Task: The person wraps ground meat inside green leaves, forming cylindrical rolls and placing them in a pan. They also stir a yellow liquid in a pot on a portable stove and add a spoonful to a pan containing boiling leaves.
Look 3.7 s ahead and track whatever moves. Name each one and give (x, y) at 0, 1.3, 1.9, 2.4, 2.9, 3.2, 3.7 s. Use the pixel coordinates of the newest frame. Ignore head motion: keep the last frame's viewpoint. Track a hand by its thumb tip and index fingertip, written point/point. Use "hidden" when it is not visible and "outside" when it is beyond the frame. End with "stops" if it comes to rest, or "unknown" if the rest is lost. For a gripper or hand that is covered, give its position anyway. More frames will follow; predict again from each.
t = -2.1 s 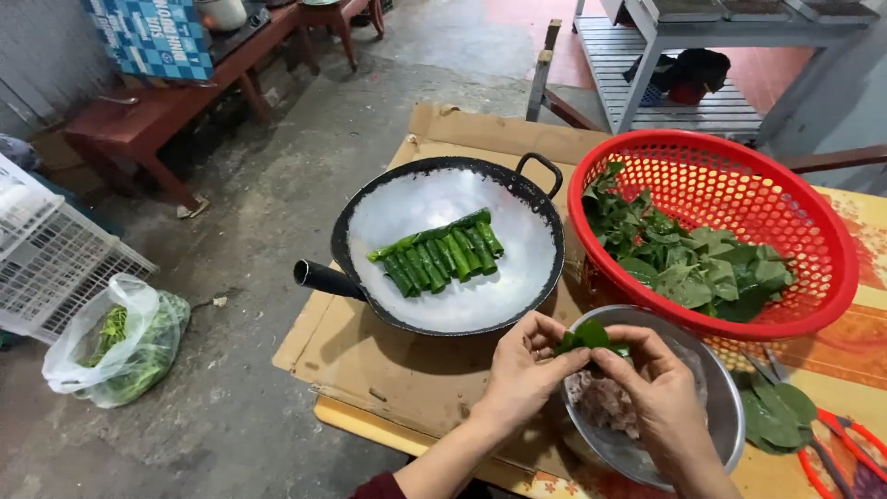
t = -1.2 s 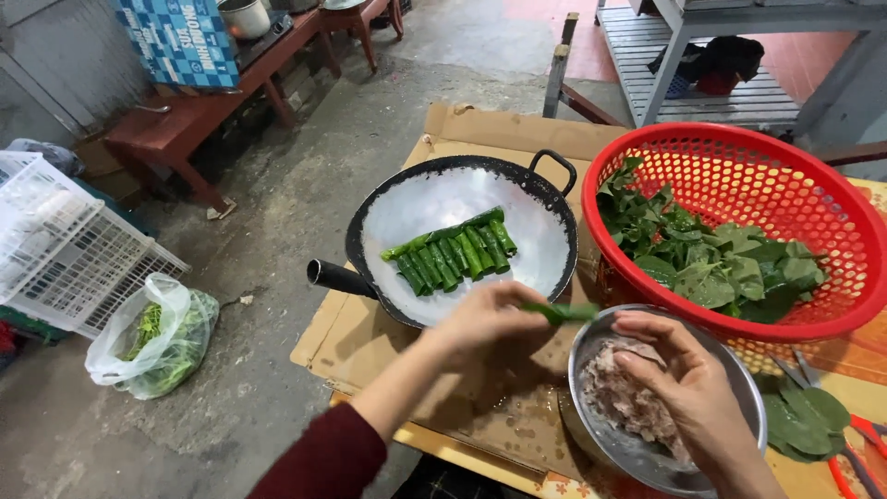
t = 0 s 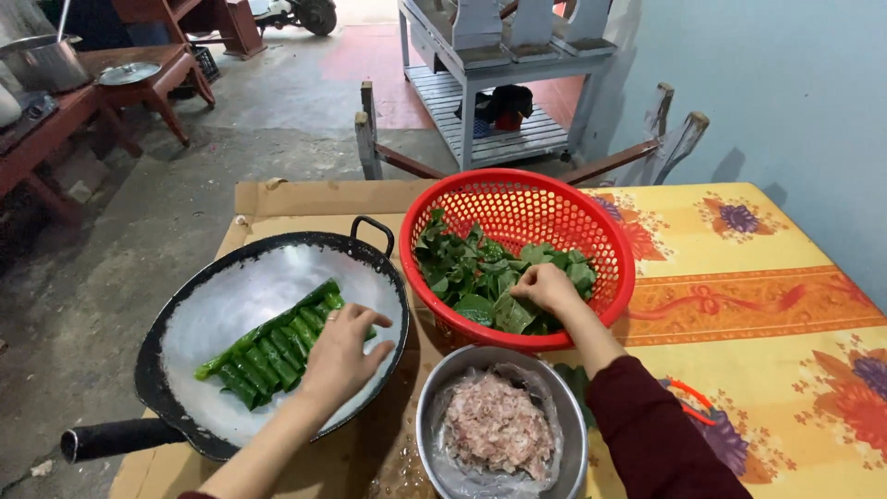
large flat green leaf: (516, 310) (524, 311) (517, 390) (502, 398) (489, 431) (441, 371) (448, 378)
left hand: (390, 348)/(389, 329) (504, 318)/(481, 285) (452, 366)/(468, 352) (450, 379)/(463, 353) (465, 440)/(487, 379) (438, 379)/(433, 348) (433, 362)/(440, 347)
right hand: (507, 294)/(516, 290) (550, 300)/(550, 272) (555, 357)/(527, 353) (534, 372)/(529, 355) (509, 402)/(485, 355) (506, 377)/(498, 357) (506, 379)/(516, 371)

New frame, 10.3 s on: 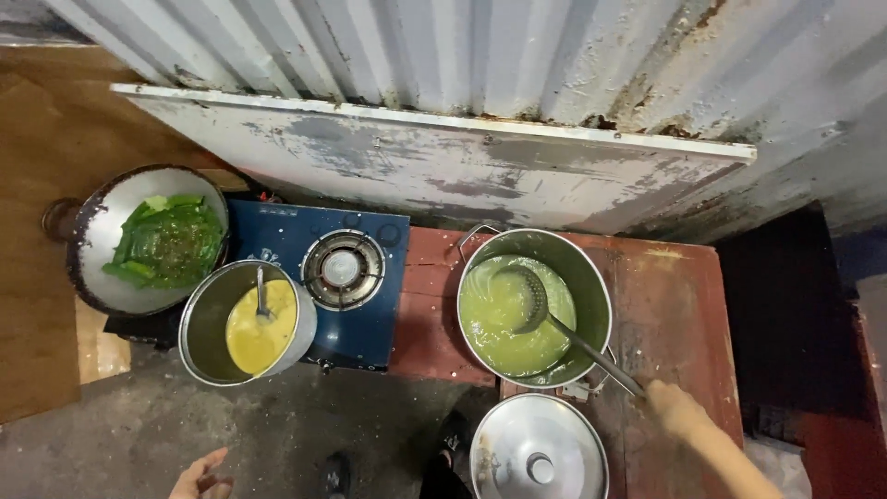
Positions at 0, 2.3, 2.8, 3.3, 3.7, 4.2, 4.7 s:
long-handled metal skimmer: (552, 320) hidden (396, 344) (72, 315) outside outside outside
small metal pot of yellow batter: (247, 323) (247, 323) (253, 320) (245, 382) (168, 424) (121, 434) (117, 422)
left hand: (229, 480)/(225, 452) (222, 371)/(212, 388) (247, 368)/(256, 362) (241, 438)/(246, 434) (177, 479)/(190, 474) (103, 485)/(130, 486) (98, 484)/(126, 477)

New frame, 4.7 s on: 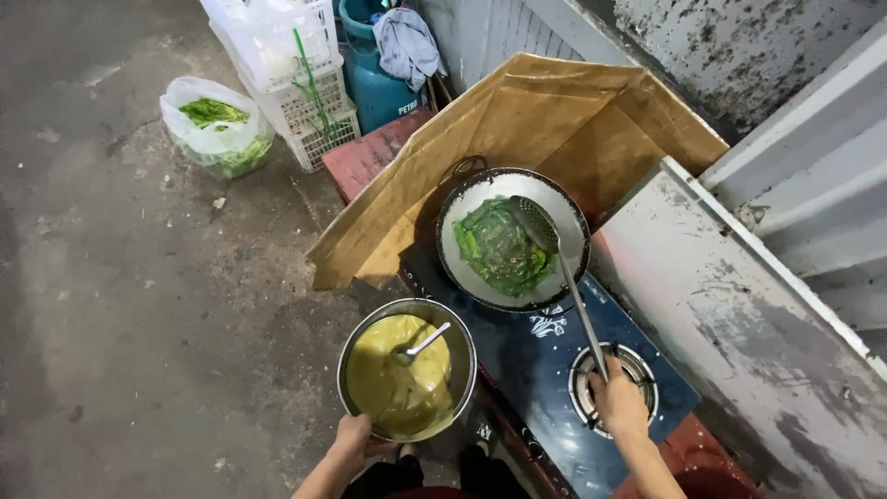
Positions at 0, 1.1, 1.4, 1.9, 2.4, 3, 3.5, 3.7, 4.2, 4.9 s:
long-handled metal skimmer: (563, 263) (604, 238) (599, 250) stops
small metal pot of yellow batter: (407, 370) (441, 358) (445, 356) (459, 348) (469, 330) (473, 313) (448, 318) (447, 319) (444, 320) (459, 317)
metal spoon: (421, 344) (421, 344) (421, 344) (441, 334) (455, 299) (461, 322) (503, 258) (521, 230) (534, 199) (479, 314)
left hand: (371, 413)/(378, 417) (416, 413)/(417, 415) (422, 402)/(421, 404) (422, 390)/(412, 391) (433, 368)/(404, 353) (429, 353)/(403, 338) (421, 364)/(406, 363) (421, 368)/(412, 363) (419, 372)/(411, 363) (423, 361)/(401, 356)
right hand: (592, 375)/(604, 361) (627, 337)/(622, 334) (623, 340)/(630, 329) (475, 329)/(466, 324) (485, 308)/(485, 307) (470, 344)/(464, 345) (539, 269)/(530, 270) (555, 234)/(555, 232) (578, 220)/(578, 212) (503, 312)/(500, 312)

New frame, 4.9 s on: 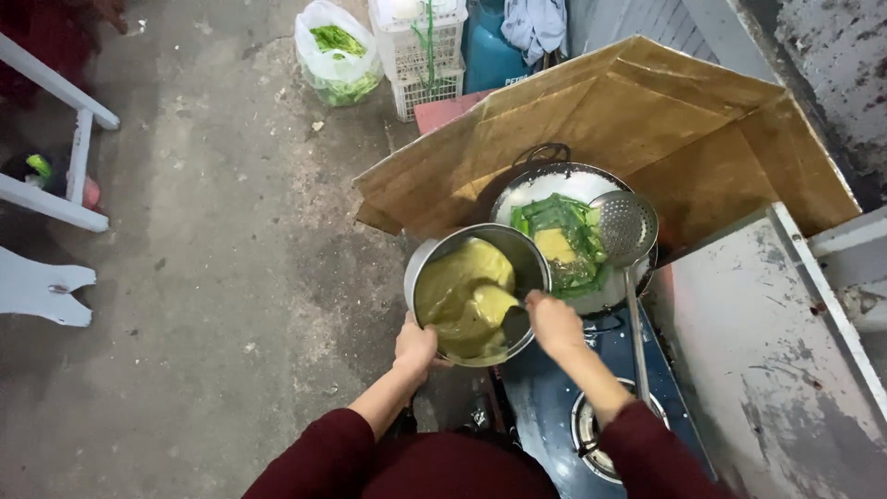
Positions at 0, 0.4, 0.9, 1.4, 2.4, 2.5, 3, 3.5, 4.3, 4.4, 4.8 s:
long-handled metal skimmer: (631, 283) (631, 283) (631, 283) (631, 283) (631, 283) (631, 283) (631, 283) (730, 285) (757, 309) (756, 311) (740, 321)
small metal pot of yellow batter: (478, 295) (484, 305) (458, 289) (449, 287) (454, 312) (455, 311) (478, 358) (526, 392) (541, 390) stops
metal spoon: (504, 302) (487, 317) (559, 250) (590, 220) (561, 261) (528, 282) (578, 409) stops
left hand: (428, 322)/(412, 311) (433, 330)/(416, 314) (417, 327)/(408, 326) (415, 329)/(409, 331) (415, 355)/(418, 355) (414, 355)/(417, 353) (437, 382)/(437, 385) (489, 407)/(493, 408) (509, 393)/(477, 381) (510, 392)/(480, 380) (516, 402)/(488, 374)
right hand: (528, 309)/(526, 308) (483, 335)/(477, 339) (588, 273)/(577, 269) (622, 247)/(624, 245) (573, 289)/(567, 294) (551, 316)/(542, 313) (622, 394)/(658, 384) (673, 412)/(686, 394) (667, 419)/(682, 403) (667, 411)/(681, 395) (666, 410)/(677, 390)

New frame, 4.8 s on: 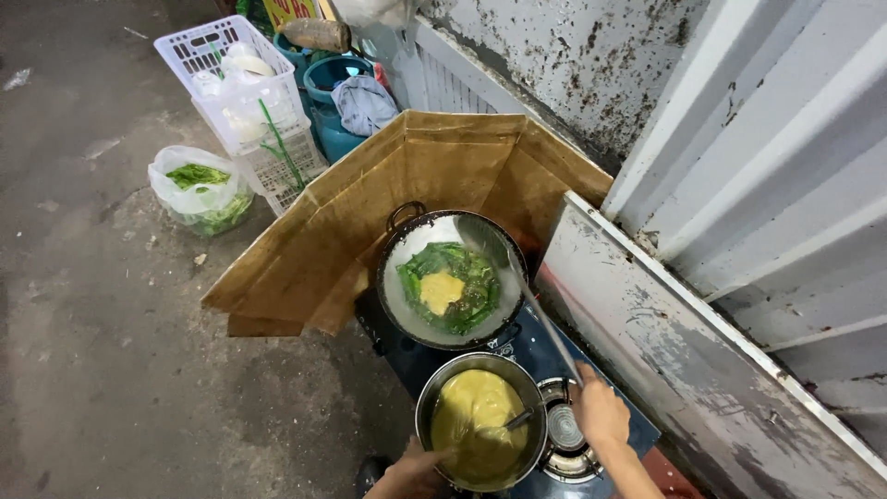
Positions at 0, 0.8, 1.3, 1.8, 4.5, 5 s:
long-handled metal skimmer: (525, 288) (461, 278) (462, 291) (515, 336) hidden hidden
left hand: (458, 445)/(429, 432) (448, 441)/(428, 426) (443, 438)/(422, 421) (437, 437)/(403, 418) unknown
right hand: (573, 388)/(576, 366) (584, 338)/(552, 306) (603, 339)/(562, 309) (682, 393)/(660, 376) unknown

